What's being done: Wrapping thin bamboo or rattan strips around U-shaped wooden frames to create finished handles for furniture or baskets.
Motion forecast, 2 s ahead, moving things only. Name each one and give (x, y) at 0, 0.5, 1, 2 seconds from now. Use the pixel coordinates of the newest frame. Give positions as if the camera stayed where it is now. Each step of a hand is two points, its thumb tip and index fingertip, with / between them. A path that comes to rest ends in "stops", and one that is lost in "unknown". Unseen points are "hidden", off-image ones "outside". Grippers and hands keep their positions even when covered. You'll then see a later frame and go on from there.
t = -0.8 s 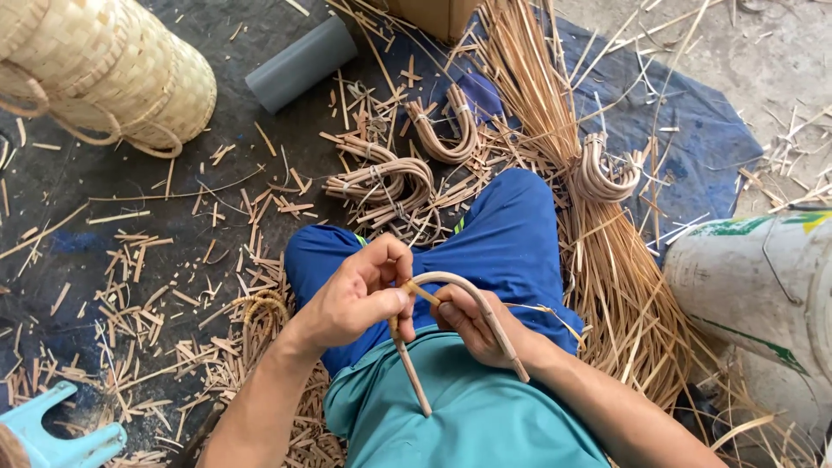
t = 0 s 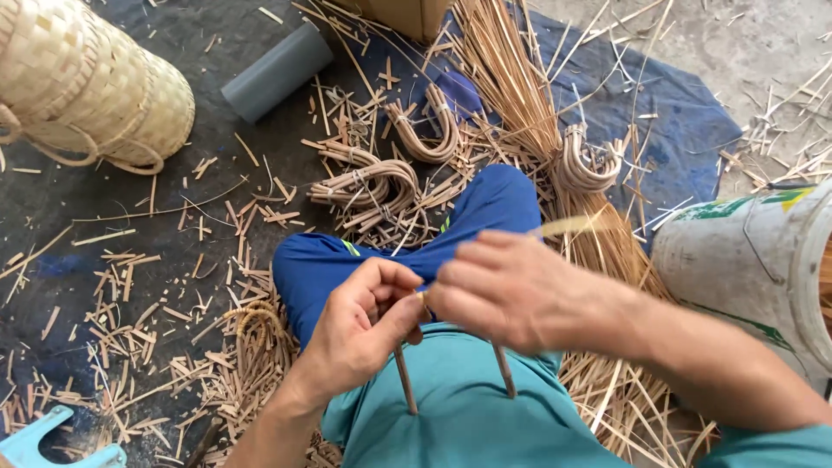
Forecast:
U-shaped wooden handle frame: (449, 292) (444, 246) (458, 275) (444, 266)
thin yellow rattan strip: (553, 229) (421, 282) (421, 250) (417, 239)
left hand: (421, 304)/(422, 293) (394, 271)/(396, 254) (412, 281)/(417, 270) (398, 271)/(406, 261)
right hand: (463, 318)/(442, 301) (434, 315)/(428, 316) (431, 233)/(427, 222) (423, 225)/(421, 230)

